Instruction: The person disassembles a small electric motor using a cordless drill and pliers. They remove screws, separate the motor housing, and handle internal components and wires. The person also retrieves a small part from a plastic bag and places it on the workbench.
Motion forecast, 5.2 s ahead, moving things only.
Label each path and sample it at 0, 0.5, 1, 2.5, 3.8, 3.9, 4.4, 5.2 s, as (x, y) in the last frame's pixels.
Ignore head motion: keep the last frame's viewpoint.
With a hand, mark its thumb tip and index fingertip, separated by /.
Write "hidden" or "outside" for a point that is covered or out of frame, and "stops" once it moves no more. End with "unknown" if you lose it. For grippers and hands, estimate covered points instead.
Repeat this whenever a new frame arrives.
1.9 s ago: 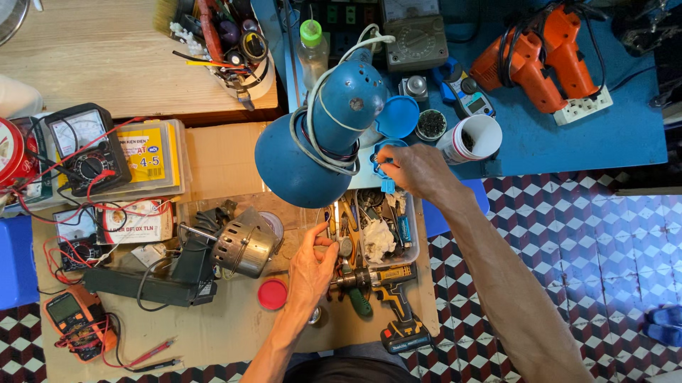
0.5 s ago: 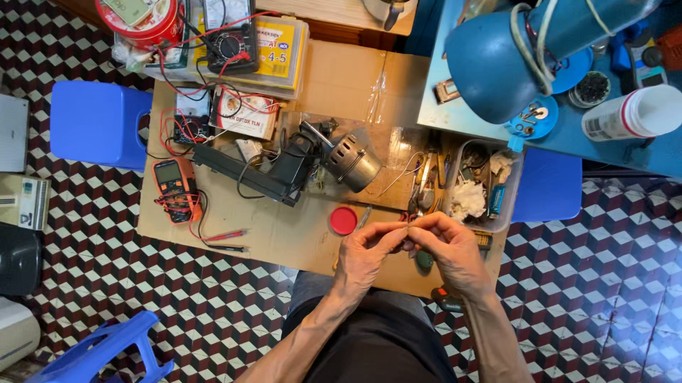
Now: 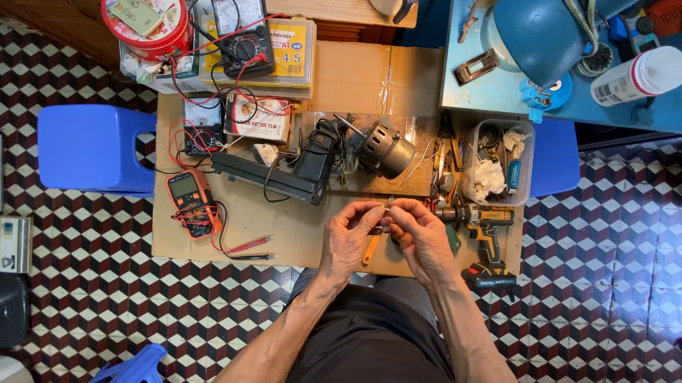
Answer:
tiny metal fastener: (386, 209) (374, 203) (376, 208) hidden (389, 180) stops
left hand: (378, 209)/(382, 207) (367, 204)/(372, 201) (368, 210)/(372, 209) (383, 190)/(386, 189) (375, 179)/(377, 173) (377, 178)/(377, 172) (377, 180)/(376, 177) (380, 179)/(379, 177)
right hand: (399, 212)/(394, 206) (386, 210)/(385, 202) (387, 215)/(382, 209) (391, 204)/(391, 200) (397, 186)/(396, 183) (395, 186)/(395, 182) (389, 185)/(392, 180) (387, 183)/(390, 180)

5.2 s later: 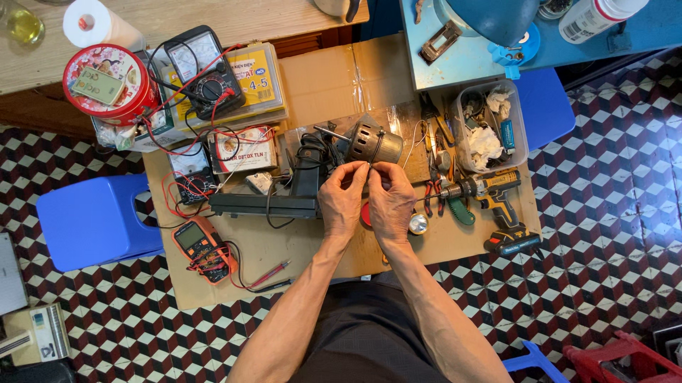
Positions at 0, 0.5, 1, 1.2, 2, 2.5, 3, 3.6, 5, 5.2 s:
yellow and black cordless drill: (496, 195) (496, 195) (496, 195) (496, 195) (496, 195) (496, 195) (496, 195) (496, 195) (504, 199) (542, 229)
right hand: (372, 169)/(375, 165) (377, 173)/(375, 167) (378, 172)/(375, 173) (378, 170)/(373, 174) (381, 169)/(375, 176) (377, 169)/(370, 176) (376, 168)/(367, 176) (375, 168)/(365, 176) (489, 220)/(497, 213) (517, 246)/(517, 231)

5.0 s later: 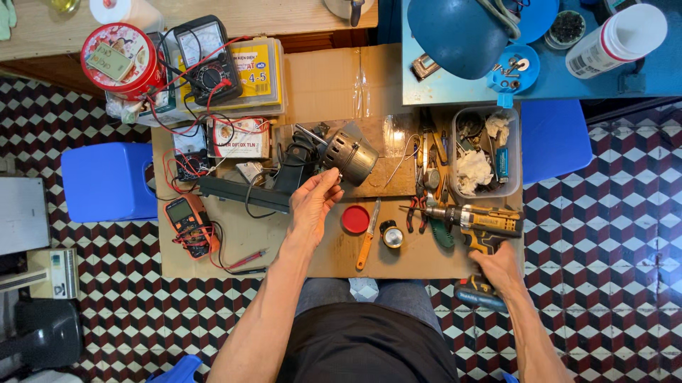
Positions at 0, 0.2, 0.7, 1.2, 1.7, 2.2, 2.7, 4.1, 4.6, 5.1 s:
yellow and black cordless drill: (487, 234) (507, 275) (429, 282) (423, 279) (419, 275) (417, 273) (414, 267) (407, 269) stops
right hand: (470, 252)/(481, 246) (482, 286)/(489, 271) (431, 288)/(425, 260) (421, 280)/(413, 255) (420, 276)/(411, 252) (420, 276)/(410, 252) (413, 271)/(406, 251) (408, 269)/(393, 256) stops

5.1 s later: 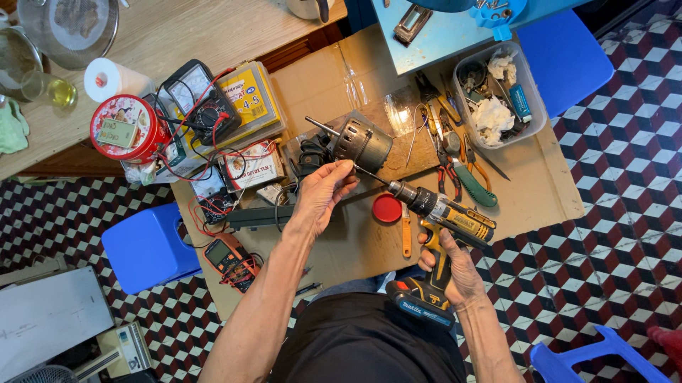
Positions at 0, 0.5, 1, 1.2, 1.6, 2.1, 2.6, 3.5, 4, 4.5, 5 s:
yellow and black cordless drill: (449, 231) (450, 231) (473, 209) (469, 212) (469, 212) (468, 214) (466, 216) (459, 216) (462, 215) (467, 212) (467, 210)
left hand: (346, 165)/(348, 166) (348, 162)/(350, 165) (381, 154)/(363, 127) (378, 154)/(361, 130) (362, 139)/(361, 133) (363, 138)/(364, 134) (367, 149)/(364, 136) (359, 137)/(363, 134) (361, 137)/(364, 134) (365, 139)/(368, 131) (370, 135)/(370, 131)
right hand: (446, 232)/(430, 222) (446, 236)/(434, 223) (469, 213)/(457, 202) (466, 214)/(453, 202) (465, 213)/(450, 200) (466, 215)/(451, 203) (464, 217)/(451, 203) (451, 221)/(444, 205) (452, 222)/(448, 206) (459, 219)/(452, 205) (465, 211)/(453, 200)

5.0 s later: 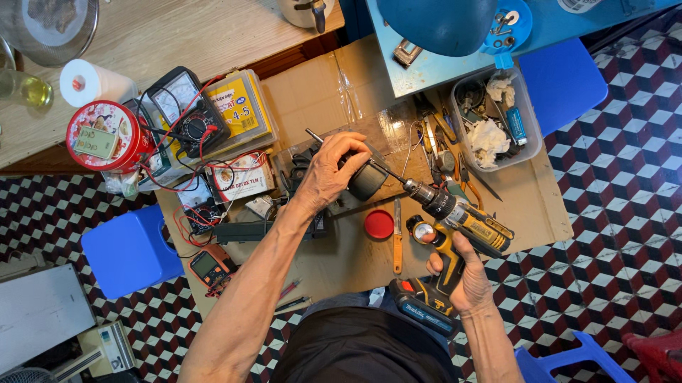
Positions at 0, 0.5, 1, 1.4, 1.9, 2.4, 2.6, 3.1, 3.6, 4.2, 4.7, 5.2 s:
small metal electric motor: (360, 174) (363, 175) (364, 177) (364, 176) (363, 176) (362, 177) (364, 178) (365, 170) (345, 162) (330, 177) (299, 235) (296, 238)
yellow and black cordless drill: (460, 235) (464, 233) (461, 234) (462, 232) (462, 233) (465, 230) (476, 242) (546, 236) (511, 176) (499, 182) stops
left hand: (366, 157)/(365, 152) (364, 159)/(365, 154) (367, 160)/(366, 157) (366, 161)/(368, 156) (363, 160)/(366, 156) (363, 161)/(366, 156) (365, 163)/(366, 157) (393, 189)/(358, 136) (378, 153)/(332, 181) (351, 188)/(314, 176) (285, 242)/(296, 222) (271, 230)/(281, 210)
right hand: (458, 236)/(446, 224) (463, 238)/(449, 223) (463, 238)/(445, 227) (463, 237)/(447, 224) (466, 240)/(448, 225) (465, 236)/(444, 220) (483, 248)/(460, 234) (534, 232)/(524, 223) (497, 195)/(506, 185) (476, 162)/(471, 153) (333, 193)/(338, 198) (346, 208)/(357, 229)

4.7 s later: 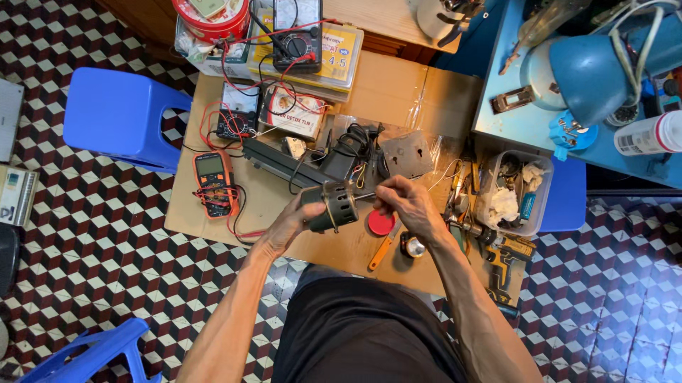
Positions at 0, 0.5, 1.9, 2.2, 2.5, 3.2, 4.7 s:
small metal electric motor: (329, 205) (325, 206) (344, 208) (347, 209) (350, 209) (342, 206) (352, 213)
left hand: (320, 204)/(327, 193) (316, 187)/(322, 175) (339, 194)/(336, 179) (341, 196)/(338, 179) (344, 198)/(341, 178) (337, 195)/(335, 183) (358, 226)/(343, 191)
right hand: (380, 189)/(377, 195) (380, 207)/(377, 229) (399, 217)/(392, 235) (399, 217)/(393, 235) (405, 217)/(397, 234) (394, 223)/(386, 229) (424, 205)/(413, 213)

